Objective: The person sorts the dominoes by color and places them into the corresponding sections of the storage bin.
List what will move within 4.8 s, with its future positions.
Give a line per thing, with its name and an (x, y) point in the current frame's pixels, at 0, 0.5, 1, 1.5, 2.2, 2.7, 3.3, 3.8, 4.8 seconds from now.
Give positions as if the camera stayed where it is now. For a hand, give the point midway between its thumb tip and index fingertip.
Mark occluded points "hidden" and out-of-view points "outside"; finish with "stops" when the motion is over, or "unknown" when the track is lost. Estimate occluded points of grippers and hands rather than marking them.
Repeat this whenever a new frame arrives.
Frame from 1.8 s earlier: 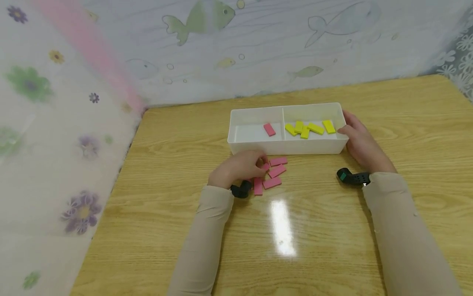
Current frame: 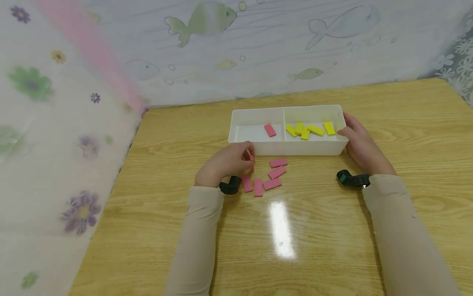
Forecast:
pink domino: (251, 161) (253, 162) (254, 157) (257, 145) (258, 133) (265, 137) (268, 138) (267, 139) hidden
left hand: (251, 161) (254, 166) (252, 158) (254, 146) (255, 136) (263, 142) (264, 143) stops

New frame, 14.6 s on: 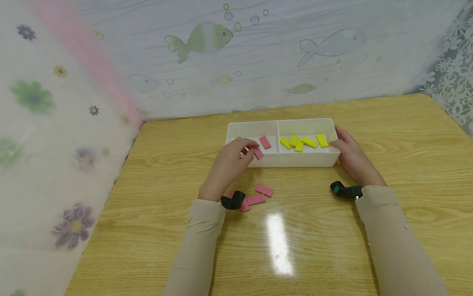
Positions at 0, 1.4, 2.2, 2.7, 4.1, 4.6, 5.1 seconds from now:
pink domino: (257, 153) (252, 146) (245, 149) (243, 151) hidden hidden hidden
left hand: (254, 150) (246, 147) (242, 150) (242, 153) (243, 155) (239, 149) (238, 144)

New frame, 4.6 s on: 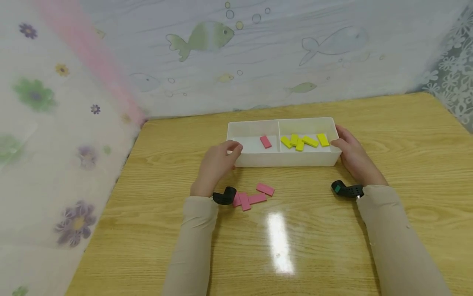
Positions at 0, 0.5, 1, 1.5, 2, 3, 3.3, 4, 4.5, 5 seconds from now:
pink domino: (265, 189) (265, 189) (265, 189) (265, 189) (265, 189) (269, 190) (270, 189) (270, 179) (269, 173) (270, 165)
left hand: (240, 147) (239, 143) (244, 144) (251, 155) (257, 167) (267, 187) (266, 188) (267, 182) (269, 174) (264, 161)

